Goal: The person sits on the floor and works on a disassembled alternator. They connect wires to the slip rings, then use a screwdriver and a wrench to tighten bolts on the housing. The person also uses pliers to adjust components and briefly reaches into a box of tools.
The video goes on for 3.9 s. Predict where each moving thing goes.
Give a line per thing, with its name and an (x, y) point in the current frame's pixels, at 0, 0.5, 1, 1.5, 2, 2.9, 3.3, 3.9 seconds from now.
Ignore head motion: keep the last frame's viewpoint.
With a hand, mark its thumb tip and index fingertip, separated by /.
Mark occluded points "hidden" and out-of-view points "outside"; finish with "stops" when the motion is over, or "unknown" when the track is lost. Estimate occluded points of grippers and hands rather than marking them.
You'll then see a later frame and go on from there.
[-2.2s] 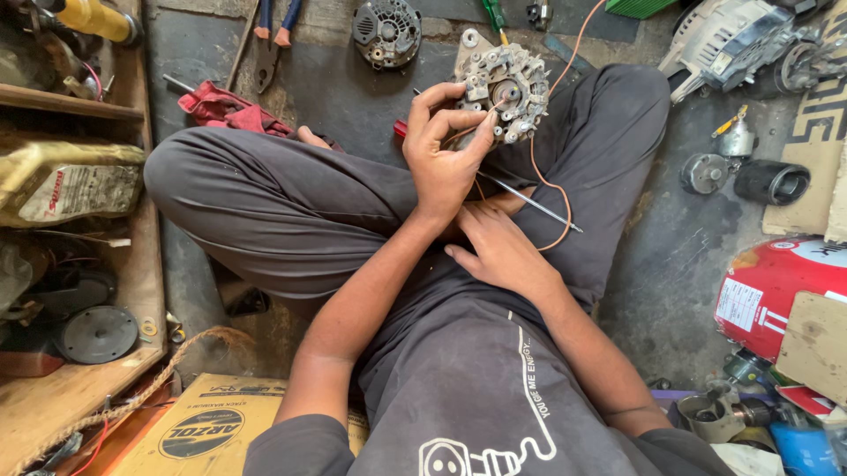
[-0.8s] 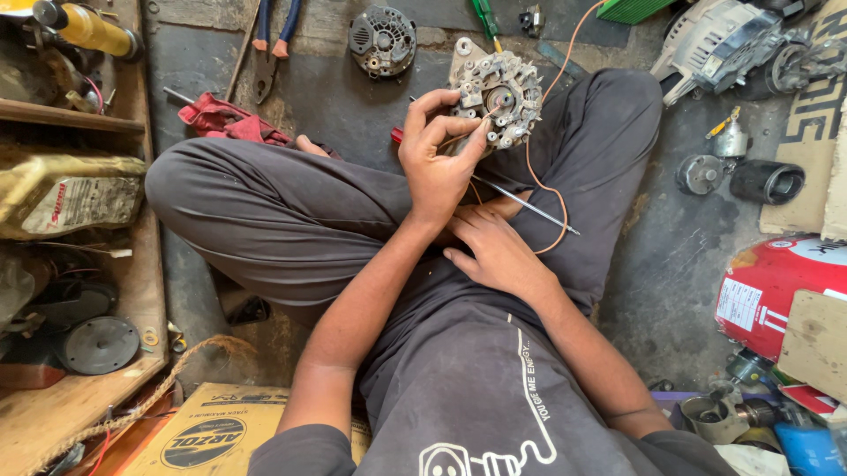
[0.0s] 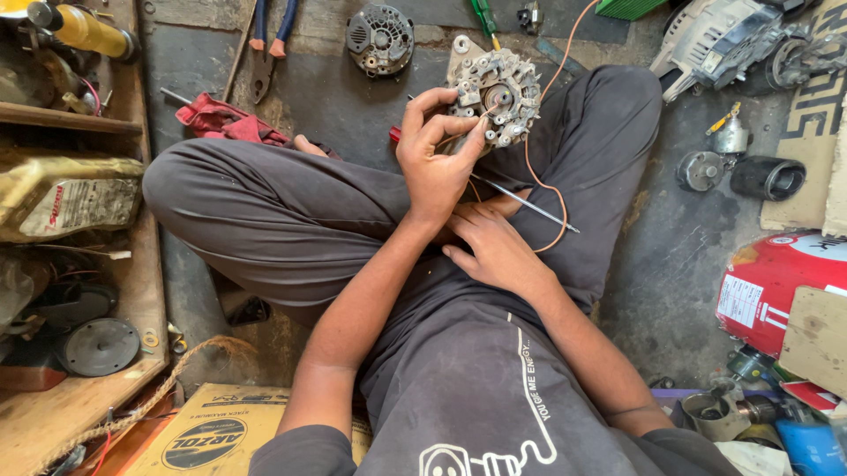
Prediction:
pale orange-brown wire: (548, 188) (547, 187) (538, 246) (526, 155) (543, 189) (544, 186) (539, 245) (536, 244)
red-orange wire: hidden hidden hidden hidden hidden (544, 86) (529, 54) (525, 58)
right hand: (447, 253)/(445, 223) (447, 254)/(445, 223) (569, 168)/(568, 146) (508, 188)/(506, 180) outside (558, 136)/(557, 120) (543, 119)/(549, 120) (539, 109)/(540, 110)

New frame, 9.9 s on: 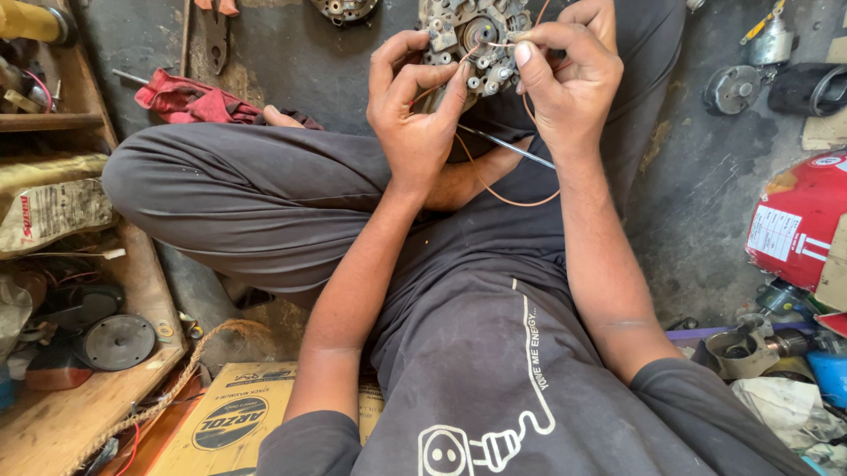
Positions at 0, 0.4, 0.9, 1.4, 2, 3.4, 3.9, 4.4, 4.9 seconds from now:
red-orange wire: (507, 45) (511, 37) (558, 65) (565, 62) (565, 64) (575, 60) (568, 66) stops
right hand: (518, 45)/(523, 45) (523, 40)/(526, 41) (516, 50)/(523, 49) (525, 40)/(527, 41) (523, 43)/(528, 44) (545, 42)/(550, 41) (529, 40)/(536, 44) (523, 36)/(531, 45) (522, 43)/(527, 48)

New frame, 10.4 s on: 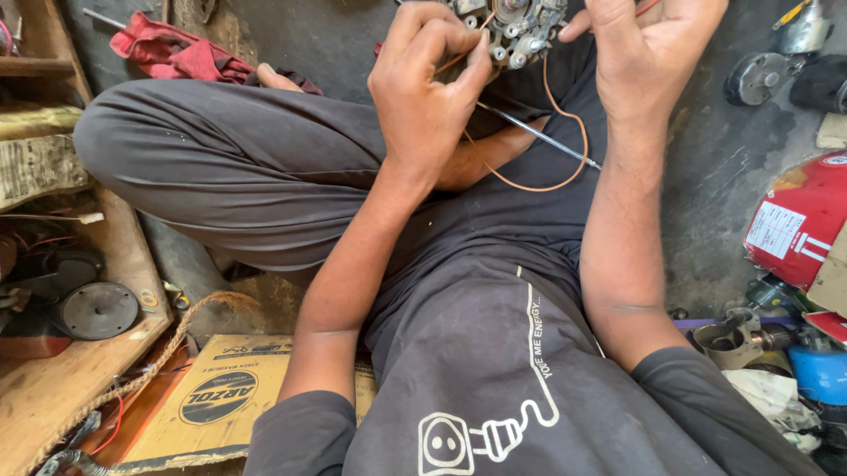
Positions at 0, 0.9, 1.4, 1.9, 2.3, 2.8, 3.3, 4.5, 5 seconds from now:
pale orange-brown wire: (574, 175) (568, 179) (570, 177) (570, 178) (570, 177) (584, 175) (614, 142) (737, 47) outside
red-orange wire: (646, 8) (610, 37) (605, 36) (603, 37) (607, 34) (593, 32) outside outside outside
left hand: (484, 39)/(464, 43) (491, 38)/(470, 43) (491, 37)/(471, 43) (493, 38)/(472, 43) (494, 36)/(470, 46) (494, 55)/(476, 53) (410, 61)/(418, 53) (732, 213)/(734, 187) (509, 85)/(503, 39)
right hand: outside (564, 15)/(577, 18) (558, 12)/(572, 29) (556, 13)/(568, 27) (560, 6)/(574, 23) outside outside (648, 197)/(632, 171) outside

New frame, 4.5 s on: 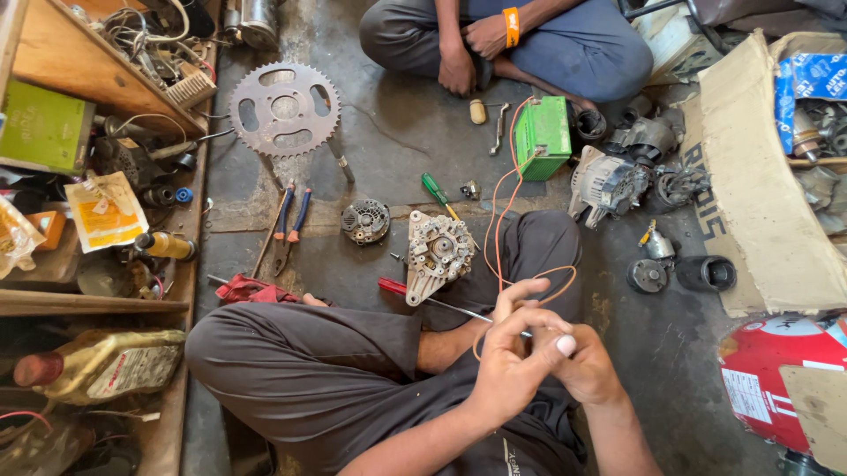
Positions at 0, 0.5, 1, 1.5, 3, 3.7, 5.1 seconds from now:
open alternator with exposed slip rings: (439, 251) (439, 251) (439, 251) (438, 257) (314, 111) (273, 59) hidden
pale orange-brown wire: (569, 272) (592, 250) (577, 263) stops
red-orange wire: (499, 235) (670, 225) (590, 211) stops
silver alternator with black rear cover: (607, 184) (607, 184) (607, 184) (607, 184) (607, 184) (607, 184) (709, 197)
left hand: (563, 341)/(558, 328) (442, 296)/(435, 276) (374, 227)/(368, 214) (455, 290)/(435, 215) (339, 144)/(300, 75) (288, 88)/(228, 29) (392, 248)/(391, 242)
right hand: (554, 358)/(542, 344) (772, 303)/(775, 304) (743, 313)/(748, 308) (445, 306)/(475, 245) (358, 151)/(358, 169) (341, 102)/(348, 112) (691, 213)/(769, 213)

